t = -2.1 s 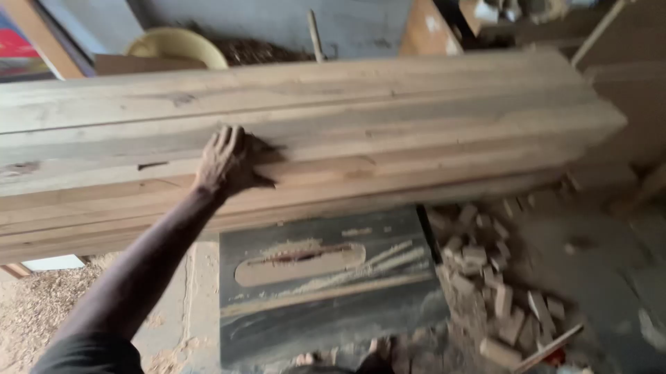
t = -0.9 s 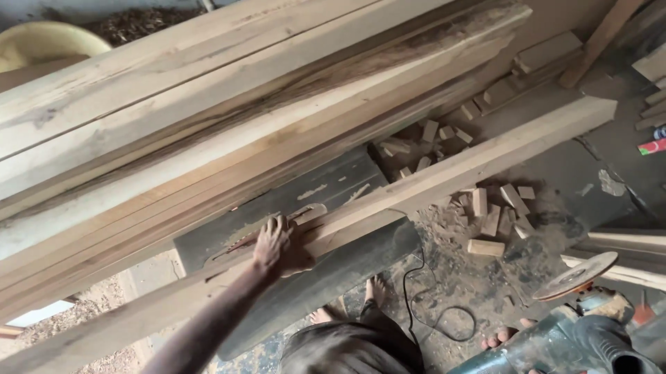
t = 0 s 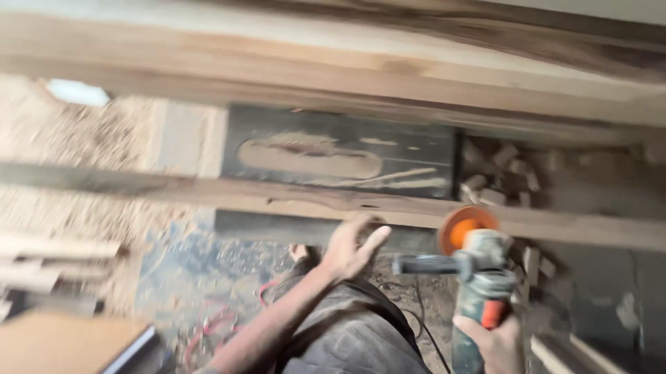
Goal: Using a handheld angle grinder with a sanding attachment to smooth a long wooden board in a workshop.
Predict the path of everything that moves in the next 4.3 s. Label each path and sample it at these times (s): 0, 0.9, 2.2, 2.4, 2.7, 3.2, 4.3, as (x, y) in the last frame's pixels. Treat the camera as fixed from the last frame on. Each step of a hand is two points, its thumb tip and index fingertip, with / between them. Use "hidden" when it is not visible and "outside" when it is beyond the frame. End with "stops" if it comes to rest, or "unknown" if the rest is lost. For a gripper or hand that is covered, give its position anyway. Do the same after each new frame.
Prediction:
angle grinder with orange sanding disc: (483, 283) (245, 231) (239, 235) (261, 243) (287, 244) (125, 219) (232, 258)
left hand: (388, 232)/(376, 213) (207, 249)/(204, 252) (192, 238)/(194, 233) (213, 241)/(217, 235) (241, 238)/(246, 230) (85, 228)/(85, 225) (186, 258)/(185, 248)
right hand: (461, 319)/(469, 299) (256, 268)/(269, 233) (259, 273)/(281, 246) (280, 283)/(301, 258) (304, 282)/(315, 266) (146, 245)/(164, 218) (253, 296)/(278, 266)

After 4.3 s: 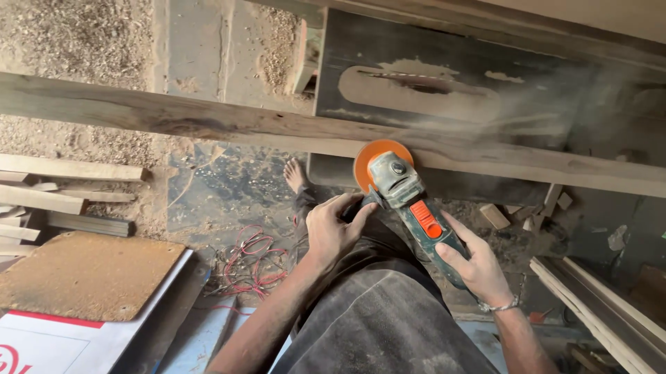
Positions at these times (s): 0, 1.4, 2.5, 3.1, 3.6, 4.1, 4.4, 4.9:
angle grinder with orange sanding disc: (412, 206) (458, 214) (551, 222) (640, 248) (537, 229) (582, 252) (627, 260) outside
left hand: (372, 205)/(361, 193) (426, 212)/(415, 204) (523, 216)/(506, 204) (617, 234)/(600, 221) (516, 235)/(501, 224) (561, 252)/(548, 240) (609, 257)/(593, 245) outside/(657, 255)
right hand: (439, 245)/(444, 214) (477, 255)/(476, 225) (569, 264)/(567, 234) (648, 290)/(634, 264) (563, 266)/(556, 236) (597, 293)/(588, 261) (642, 304)/(634, 274) outside

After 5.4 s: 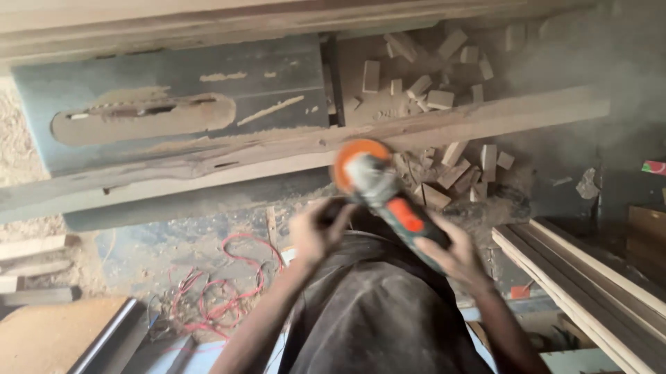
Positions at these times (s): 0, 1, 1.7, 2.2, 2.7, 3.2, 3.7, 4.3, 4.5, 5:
long wooden board: (177, 172) (177, 172) (177, 172) (177, 172) (192, 173) (194, 165) (204, 166) (208, 167) stops
angle grinder with orange sanding disc: (389, 201) (468, 170) (378, 183) (456, 174) (527, 172) (491, 148) (582, 138) (556, 128) (596, 125) (614, 129)
left hand: (353, 206)/(344, 199) (428, 174)/(417, 165) (350, 195)/(342, 190) (420, 176)/(410, 172) (315, 124)/(303, 130) (308, 115)/(304, 136) (311, 116)/(307, 139) (315, 114)/(309, 138) (310, 116)/(307, 143) (312, 117)/(309, 144)
right hand: (419, 241)/(419, 214) (499, 212)/(498, 182) (402, 222)/(407, 189) (464, 216)/(473, 198) (515, 213)/(523, 201) (498, 195)/(508, 177) (566, 178)/(574, 163) (558, 174)/(562, 155) (589, 166)/(596, 153) (598, 166)/(602, 155)

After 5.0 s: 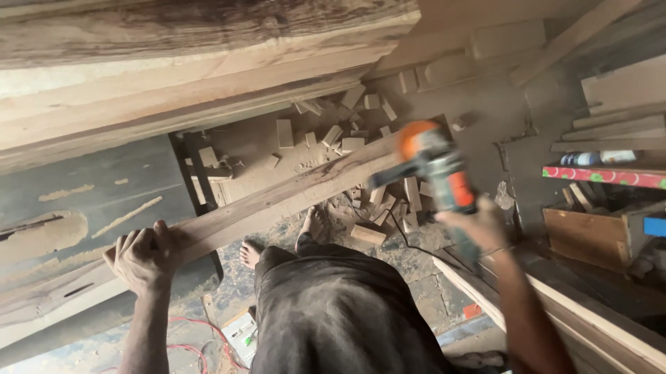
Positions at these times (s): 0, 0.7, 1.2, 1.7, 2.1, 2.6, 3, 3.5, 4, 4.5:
long wooden board: (57, 296) (64, 298) (69, 300) (73, 288) (71, 299) (74, 289) (73, 283) (72, 283) (120, 273) (120, 273)
angle grinder with orange sanding disc: (446, 179) (422, 213) (482, 191) (443, 183) (479, 181) (455, 166) (479, 181) (276, 222) (82, 317) outside
left hand: (156, 222)/(161, 247) (156, 231)/(160, 252) (153, 236)/(159, 254) (152, 235)/(157, 249) (149, 235)/(157, 258) (153, 229)/(159, 251) (156, 218)/(159, 245) (93, 257)/(76, 254) outside outside
right hand: (438, 218)/(446, 203) (426, 255)/(435, 235) (473, 227)/(481, 214) (446, 223)/(450, 200) (471, 219)/(476, 205) (455, 207)/(461, 191) (468, 217)/(475, 203) (290, 263)/(298, 233) (105, 355)/(106, 310) outside

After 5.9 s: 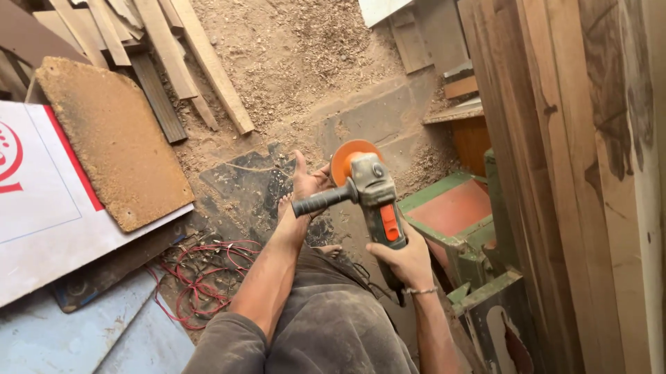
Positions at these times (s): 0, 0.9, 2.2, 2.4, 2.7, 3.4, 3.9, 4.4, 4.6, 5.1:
long wooden board: (447, 317) (458, 308) (474, 327) (469, 312) (469, 299) (477, 313) (519, 351) (515, 351) (508, 343) (504, 334)
angle grinder with orange sanding disc: (379, 204) (405, 238) (457, 337) (433, 274) (400, 209) (429, 252) (454, 320) (471, 373) (471, 357) (411, 223)
left hand: (292, 155)/(344, 162) (290, 132)/(342, 141) (346, 113)/(355, 116) (349, 124)/(355, 128) (333, 122)/(359, 141) (340, 118)/(361, 145) (389, 123)/(379, 131) (378, 124)/(370, 128) (381, 120)/(374, 129) (376, 109)/(382, 140)
right hand: (370, 251)/(381, 234) (393, 279)/(409, 254) (431, 349)/(437, 348) (412, 301)/(422, 294) (387, 247)/(401, 228) (411, 282)/(425, 269) (436, 347)/(446, 339) outside (445, 366)/(448, 365) (398, 260)/(424, 239)

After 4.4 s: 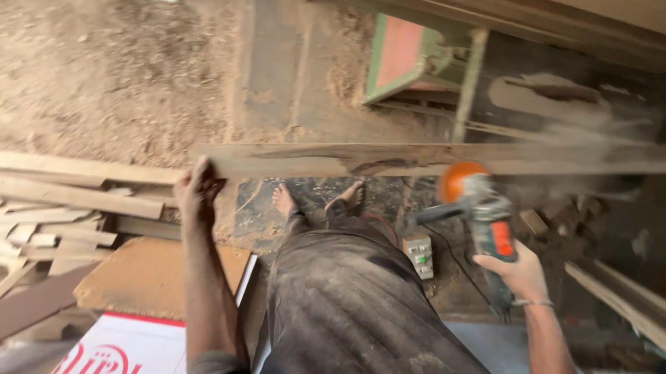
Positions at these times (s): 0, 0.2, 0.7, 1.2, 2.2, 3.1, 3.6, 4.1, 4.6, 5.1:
long wooden board: (510, 159) (497, 160) (477, 161) (488, 161) (529, 163) (527, 130) (494, 132) (384, 183) (385, 203) (383, 200)
angle grinder with orange sanding disc: (488, 221) (473, 212) (293, 206) (367, 218) (482, 228) (552, 261) (435, 190) (287, 186) (256, 199) (250, 191)
left hand: (198, 161)/(201, 167) (195, 156)/(207, 162) (176, 160)/(225, 158) (196, 154)/(232, 159) (201, 165)/(201, 160) (195, 93)/(192, 107) (149, 110)/(158, 103) (167, 149)/(185, 141) (189, 166)/(203, 155) (192, 164)/(204, 155)
right hand: (476, 259)/(486, 247) (457, 244)/(465, 234) (311, 247)/(320, 199) (367, 259)/(384, 221) (475, 266)/(488, 250) (521, 286)/(525, 262) (423, 232)/(432, 207) (301, 229)/(301, 198) (271, 239)/(269, 206) (260, 234)/(269, 203)

